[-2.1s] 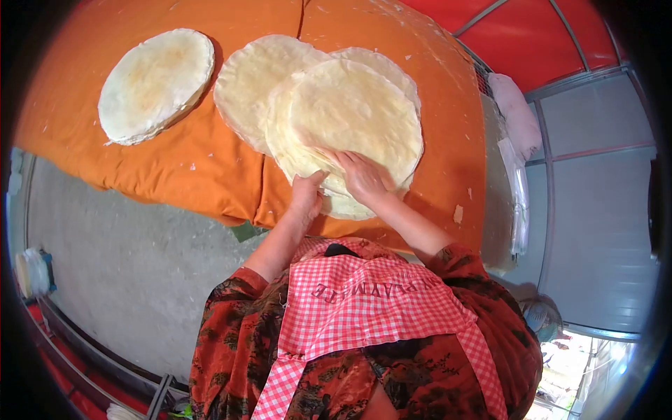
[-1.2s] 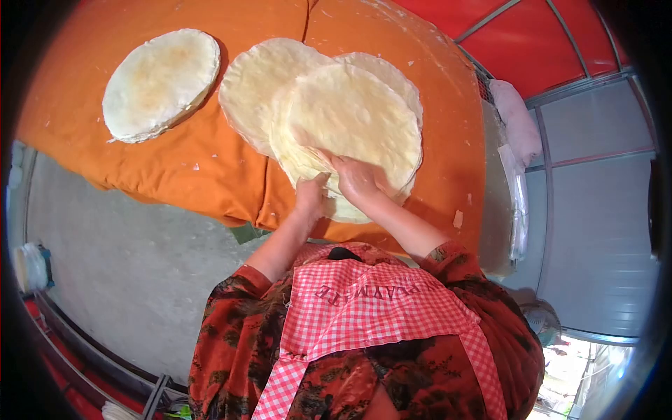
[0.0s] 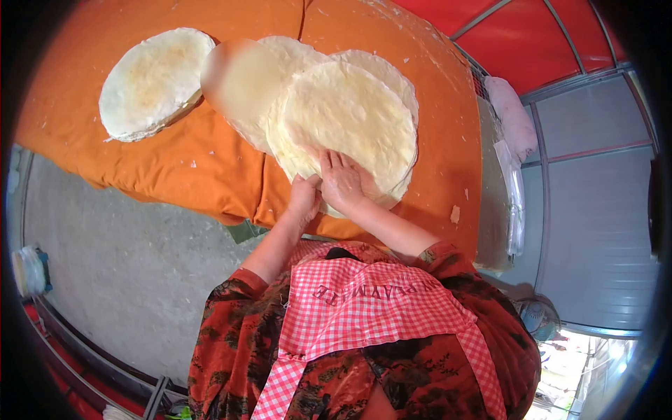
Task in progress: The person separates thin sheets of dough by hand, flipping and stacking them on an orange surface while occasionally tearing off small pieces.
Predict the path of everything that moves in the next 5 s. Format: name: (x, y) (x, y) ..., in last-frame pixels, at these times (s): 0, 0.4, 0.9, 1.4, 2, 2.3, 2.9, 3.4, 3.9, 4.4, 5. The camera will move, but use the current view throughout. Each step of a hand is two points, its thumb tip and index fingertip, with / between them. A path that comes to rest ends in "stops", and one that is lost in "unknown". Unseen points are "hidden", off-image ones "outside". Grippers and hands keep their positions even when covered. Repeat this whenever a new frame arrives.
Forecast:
bunch of thin round dough sheets: (348, 123) (352, 126) (357, 130) (358, 135) (351, 139) (352, 138) (354, 138) (356, 141) (358, 139) (351, 141) (360, 141)
left hand: (320, 174)/(318, 162) (318, 171)/(317, 162) (304, 160)/(322, 158) (319, 161)/(321, 156) (312, 168)/(312, 163) (316, 172)/(310, 161) (315, 171)/(310, 161) (319, 173)/(315, 164) (313, 173)/(313, 167) (307, 173)/(307, 165) (313, 166)/(312, 159)
right hand: (329, 177)/(329, 152) (350, 179)/(345, 167) (345, 196)/(342, 172) (426, 164)/(406, 158) (408, 137)/(396, 141) (418, 153)/(417, 154) (401, 146)/(407, 145) (406, 151)/(407, 148) (404, 130)/(404, 118) (401, 145)/(399, 140) (397, 141)/(413, 122)

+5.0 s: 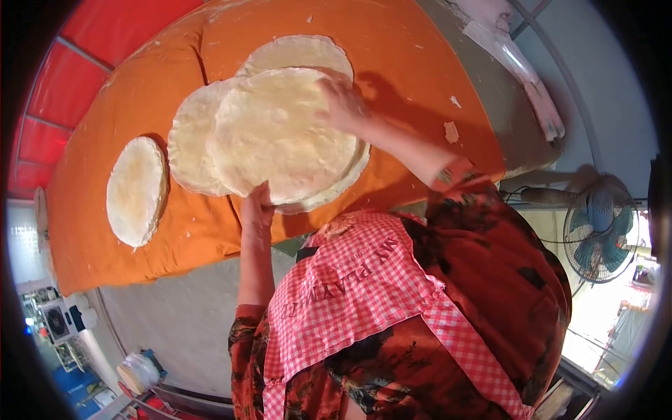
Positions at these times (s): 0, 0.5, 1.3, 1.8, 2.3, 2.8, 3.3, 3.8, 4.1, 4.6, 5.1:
bunch of thin round dough sheets: (284, 135) (234, 139) (293, 141) (289, 130) (305, 134) (309, 134) (305, 131) (313, 136) (313, 136) (312, 124) (313, 137)
left hand: (264, 182)/(264, 174) (201, 172)/(219, 159) (264, 180)/(257, 176) (254, 169)/(255, 167) (287, 183)/(291, 177) (286, 183)/(294, 176) (289, 183)/(297, 179) (291, 184)/(297, 182) (292, 184)/(299, 181) (289, 185)/(296, 181) (296, 187)/(299, 181)
right hand: (316, 111)/(316, 83) (270, 127)/(264, 127) (348, 108)/(348, 106) (354, 103)/(350, 99) (368, 124)/(369, 119) (374, 136)/(382, 142) (361, 117)/(364, 118) (374, 136)/(381, 127) (369, 136)/(373, 125) (346, 104)/(358, 69) (369, 128)/(370, 111)

